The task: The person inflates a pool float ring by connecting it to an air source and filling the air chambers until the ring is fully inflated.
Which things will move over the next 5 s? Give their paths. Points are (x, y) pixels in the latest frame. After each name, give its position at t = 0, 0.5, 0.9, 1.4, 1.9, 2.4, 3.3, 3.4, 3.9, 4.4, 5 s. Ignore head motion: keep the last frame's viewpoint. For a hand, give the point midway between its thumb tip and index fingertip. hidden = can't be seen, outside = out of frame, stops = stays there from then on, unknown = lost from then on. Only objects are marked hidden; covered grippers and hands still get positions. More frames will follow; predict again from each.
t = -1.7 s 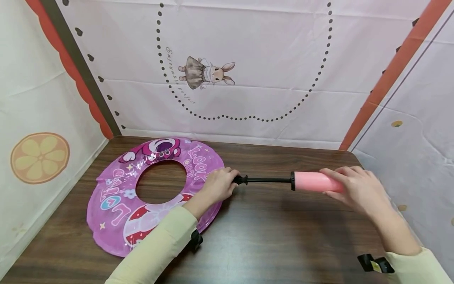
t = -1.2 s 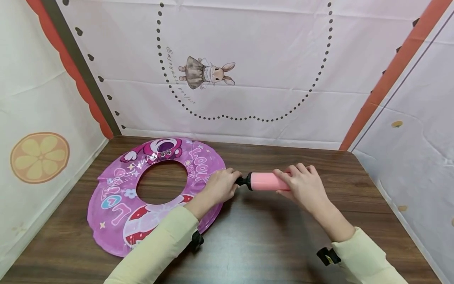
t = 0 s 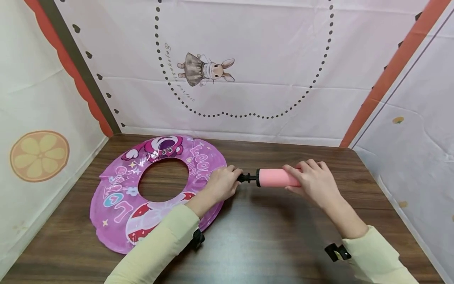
pink hand air pump: (272, 177) (272, 178) (305, 179) (270, 181) (266, 178) (303, 180) (268, 179) (274, 180) (303, 183) (266, 177) (285, 179)
right hand: (284, 178) (285, 180) (326, 180) (280, 180) (277, 178) (324, 180) (280, 180) (286, 181) (324, 184) (277, 177) (300, 178)

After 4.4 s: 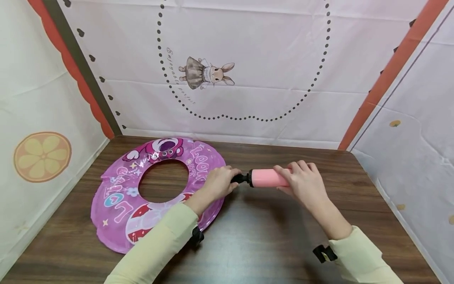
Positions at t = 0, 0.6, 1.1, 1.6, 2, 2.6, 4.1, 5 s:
pink hand air pump: (265, 178) (284, 180) (282, 181) (265, 179) (292, 179) (268, 178) (262, 180) (274, 180)
right hand: (276, 178) (298, 180) (295, 181) (275, 179) (308, 179) (278, 178) (270, 180) (286, 180)

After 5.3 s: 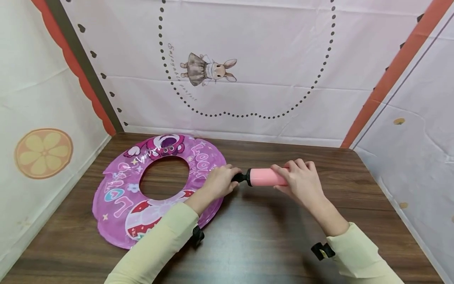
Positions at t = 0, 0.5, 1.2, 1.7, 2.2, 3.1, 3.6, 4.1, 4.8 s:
pink hand air pump: (264, 177) (284, 178) (265, 177) (281, 177) (279, 179) (295, 179) (271, 178) stops
right hand: (272, 178) (303, 179) (275, 176) (297, 178) (290, 179) (314, 181) (281, 180) (287, 182) (285, 182)

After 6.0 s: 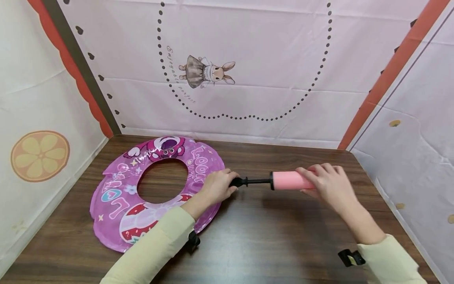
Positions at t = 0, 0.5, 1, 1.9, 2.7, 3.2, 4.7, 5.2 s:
pink hand air pump: (283, 181) (262, 181) (290, 180) (263, 181) (292, 181) (263, 179) (264, 179) (290, 182)
right hand: (299, 181) (271, 182) (308, 181) (273, 182) (306, 182) (273, 180) (273, 180) (303, 184)

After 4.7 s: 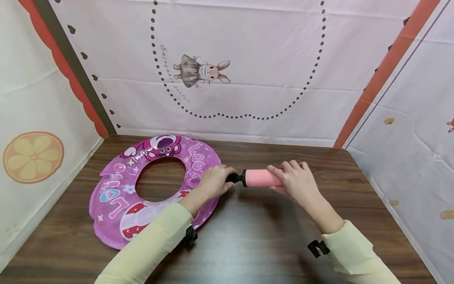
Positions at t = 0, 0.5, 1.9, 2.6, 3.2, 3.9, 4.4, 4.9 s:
pink hand air pump: (260, 177) (285, 180) (286, 178) (263, 178) (289, 180) (261, 177) (270, 179) (280, 179)
right hand: (268, 178) (297, 182) (301, 178) (272, 178) (303, 181) (268, 178) (281, 180) (291, 178)

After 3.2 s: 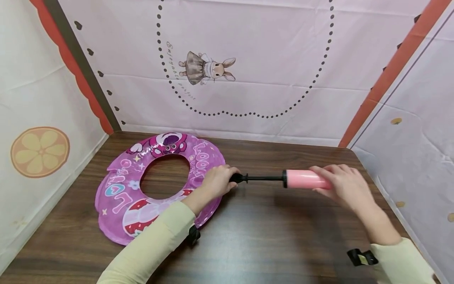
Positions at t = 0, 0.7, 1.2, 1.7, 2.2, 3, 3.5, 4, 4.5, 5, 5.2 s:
pink hand air pump: (294, 179) (265, 176) (274, 178) (284, 178) (261, 176) (283, 178) (263, 179) (291, 179) (270, 177) (270, 178) (284, 178)
right hand: (308, 181) (273, 177) (286, 179) (296, 177) (269, 177) (296, 179) (270, 180) (305, 181) (280, 179) (282, 179) (299, 177)

